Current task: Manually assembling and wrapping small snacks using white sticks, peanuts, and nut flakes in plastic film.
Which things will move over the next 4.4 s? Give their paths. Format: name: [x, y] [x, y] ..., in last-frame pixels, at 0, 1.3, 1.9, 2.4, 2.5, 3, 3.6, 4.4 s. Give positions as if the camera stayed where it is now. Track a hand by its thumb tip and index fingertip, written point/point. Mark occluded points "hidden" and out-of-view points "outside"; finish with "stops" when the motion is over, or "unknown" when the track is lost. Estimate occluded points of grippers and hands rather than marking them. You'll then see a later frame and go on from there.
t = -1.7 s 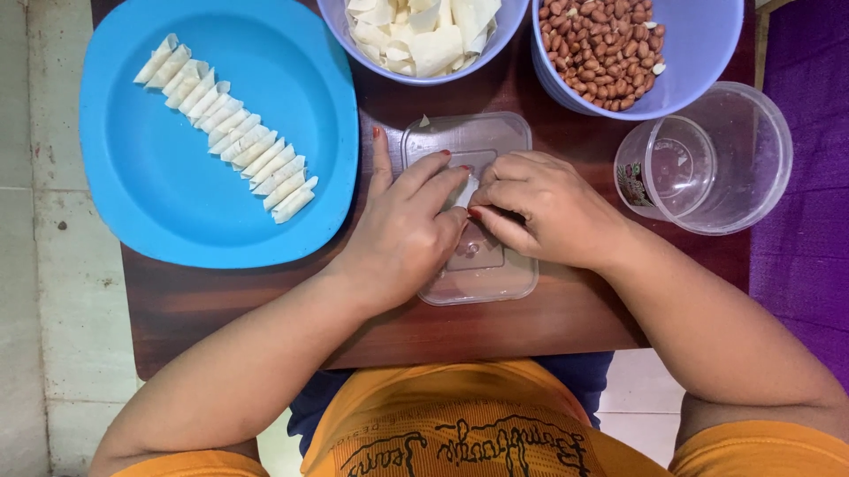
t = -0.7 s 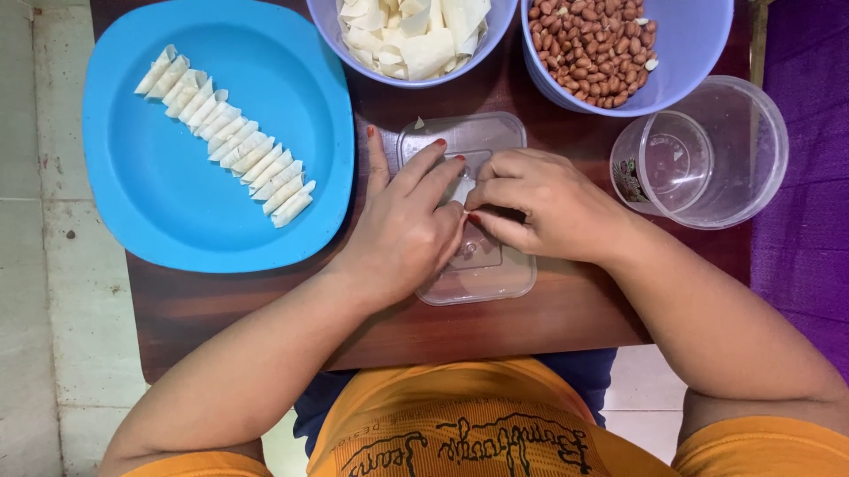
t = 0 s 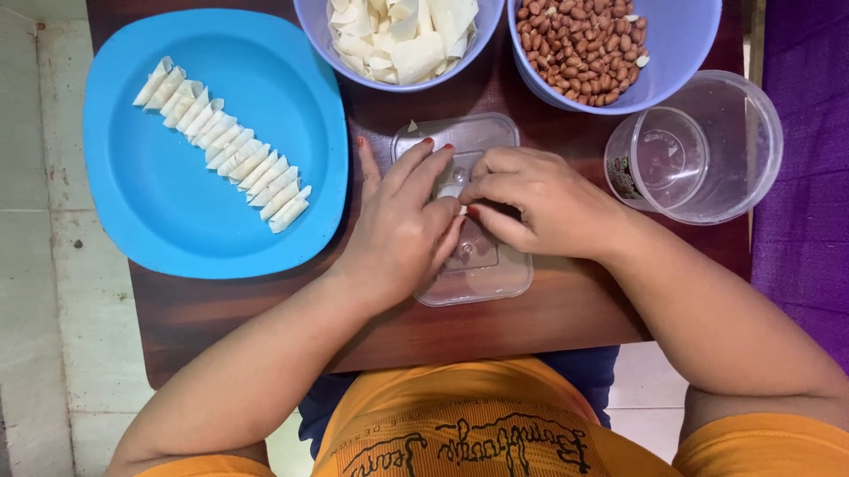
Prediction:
left hand: [461, 213]/[455, 206] [458, 222]/[457, 211] [459, 219]/[455, 215] [458, 214]/[455, 206] [459, 214]/[457, 206] [458, 211]/[456, 203] [458, 207]/[456, 203] [442, 217]/[455, 212]
right hand: [475, 206]/[467, 200] [482, 202]/[473, 201] [474, 208]/[477, 204] [472, 212]/[483, 207] [472, 211]/[481, 207] [471, 212]/[489, 207] [496, 194]/[478, 184] [691, 152]/[646, 135]

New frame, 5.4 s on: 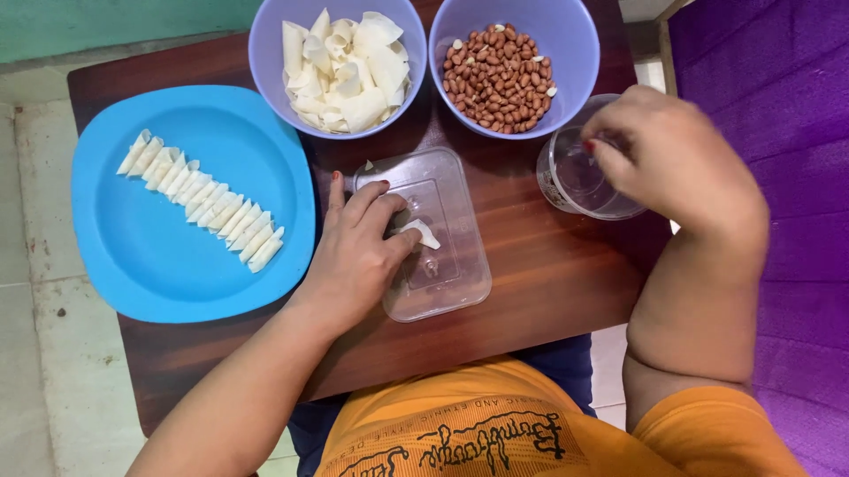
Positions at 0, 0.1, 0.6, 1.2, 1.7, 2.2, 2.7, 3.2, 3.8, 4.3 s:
left hand: [406, 240]/[414, 233] [405, 241]/[410, 236] [410, 238]/[418, 237] [409, 239]/[417, 234] [410, 239]/[418, 234] [410, 238]/[416, 235] [415, 236]/[416, 231] [417, 234]/[416, 228] [416, 229]/[414, 226] [418, 228]/[414, 223]
right hand: [598, 148]/[587, 138] [582, 138]/[607, 145] [456, 236]/[432, 231] [453, 233]/[434, 226] [455, 236]/[441, 233] [426, 225]/[428, 200] [434, 207]/[431, 192] [430, 242]/[441, 234] [432, 235]/[432, 224] [428, 224]/[435, 225]

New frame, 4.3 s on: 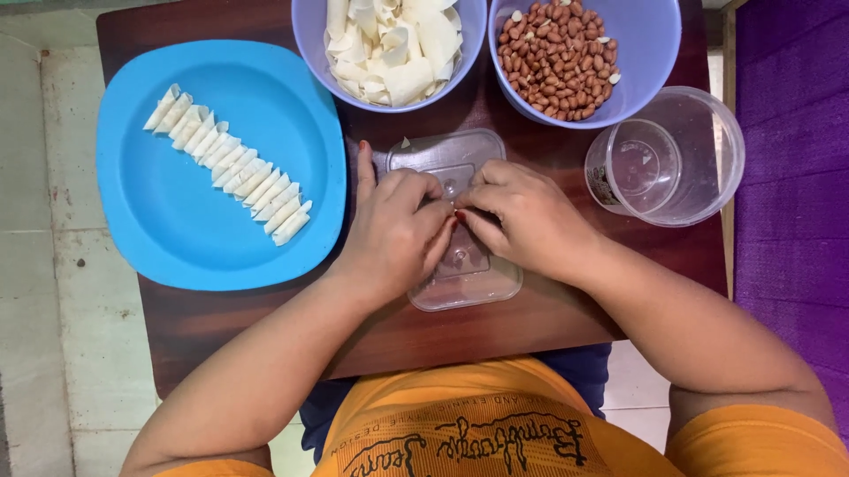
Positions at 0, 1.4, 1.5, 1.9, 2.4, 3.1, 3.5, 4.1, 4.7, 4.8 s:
left hand: [452, 215]/[448, 210] [444, 213]/[448, 213] [445, 216]/[449, 216] [451, 231]/[455, 239] [463, 243]/[451, 184] [458, 217]/[464, 209] [454, 220]/[451, 211] [455, 230]/[447, 225] [456, 226]/[458, 221] [452, 224]/[456, 219]
right hand: [463, 212]/[470, 214] [456, 237]/[452, 170] [455, 234]/[451, 174] [454, 231]/[448, 217] [465, 213]/[461, 204] [458, 236]/[451, 209] [457, 241]/[451, 192] [456, 231]/[455, 224] [462, 225]/[456, 223] [460, 225]/[454, 223]

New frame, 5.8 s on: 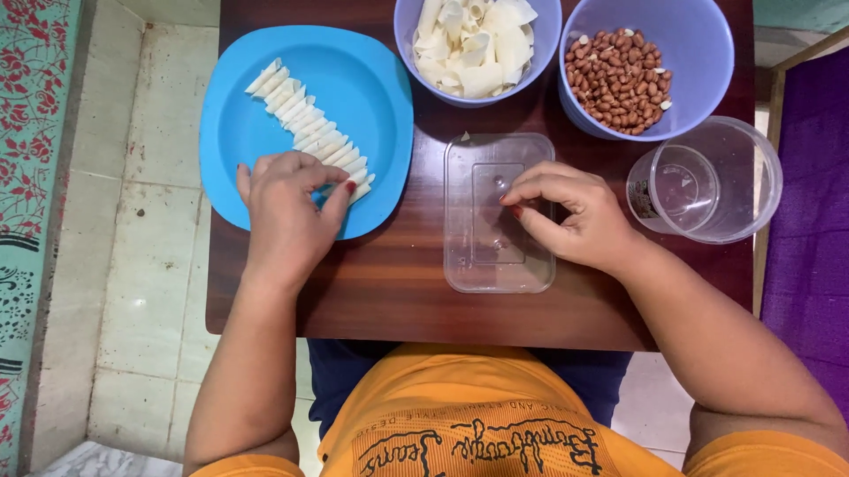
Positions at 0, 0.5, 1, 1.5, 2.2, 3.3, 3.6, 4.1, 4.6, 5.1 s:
left hand: [347, 188]/[345, 185] [341, 183]/[347, 178] [351, 173]/[358, 165] outside [465, 62]/[483, 53] [492, 202]/[497, 200] [498, 216]/[497, 210] [497, 229]/[499, 227] [499, 226]/[492, 222] [493, 220]/[489, 218]
right hand: [514, 206]/[504, 204] [514, 210]/[502, 210] [514, 207]/[501, 207] [502, 215]/[533, 222] [535, 188]/[532, 181] [506, 187]/[502, 183] [508, 183]/[503, 190] [511, 184]/[506, 195] [517, 186]/[512, 189] [660, 97]/[645, 100]

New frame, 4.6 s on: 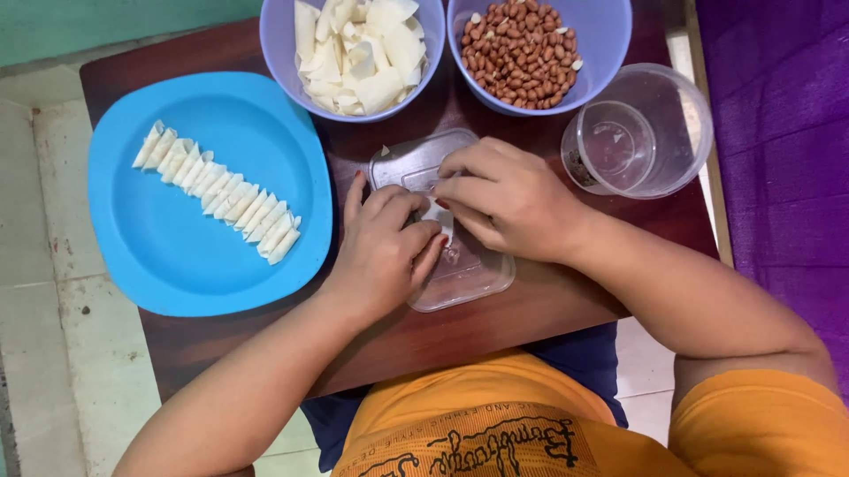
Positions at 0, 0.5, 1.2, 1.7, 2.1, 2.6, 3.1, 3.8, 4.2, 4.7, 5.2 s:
left hand: [443, 232]/[437, 230] [434, 230]/[429, 229] [430, 234]/[429, 228] [427, 235]/[424, 233] [429, 236]/[427, 224] [429, 239]/[429, 231] [426, 237]/[427, 232] [438, 237]/[436, 230] [438, 236]/[435, 231] [437, 230]/[433, 228] [434, 227]/[429, 225]
right hand: [444, 192]/[440, 196] [568, 55]/[554, 63] [549, 50]/[553, 62] [457, 200]/[467, 201] [445, 235]/[447, 229] [450, 231]/[453, 230] [448, 225]/[460, 229] [450, 236]/[458, 232] [449, 229]/[462, 229] [455, 223]/[454, 220] [445, 231]/[453, 225]

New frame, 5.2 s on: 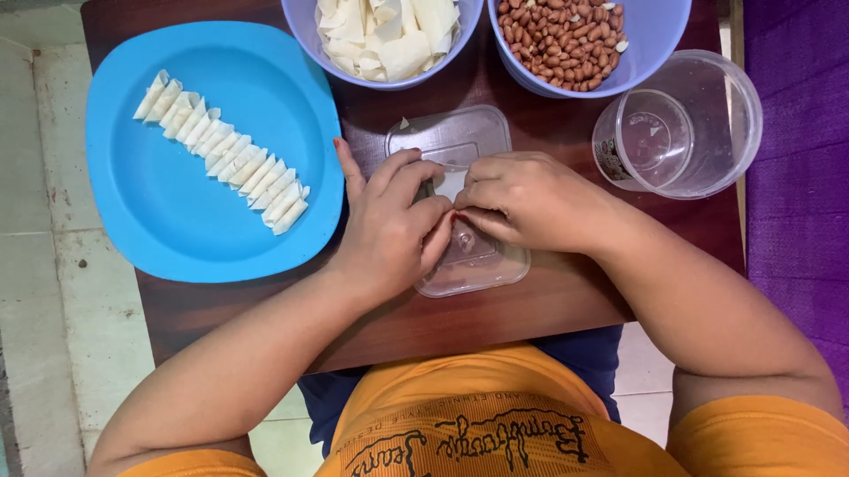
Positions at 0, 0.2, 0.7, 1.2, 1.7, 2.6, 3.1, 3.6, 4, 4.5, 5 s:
left hand: [451, 209]/[447, 206] [456, 215]/[452, 211] [452, 212]/[448, 209] [452, 218]/[451, 212] [453, 209]/[452, 207] [453, 200]/[450, 197] [455, 204]/[452, 198] [453, 197]/[447, 198] stops
right hand: [463, 214]/[472, 209] [462, 215]/[473, 210] [472, 201]/[464, 194] [476, 201]/[463, 197] [472, 212]/[475, 200] [476, 198]/[468, 193] [468, 202]/[477, 198] [466, 203]/[478, 197] [465, 200]/[476, 197] [464, 201]/[464, 189] [462, 201]/[469, 191]

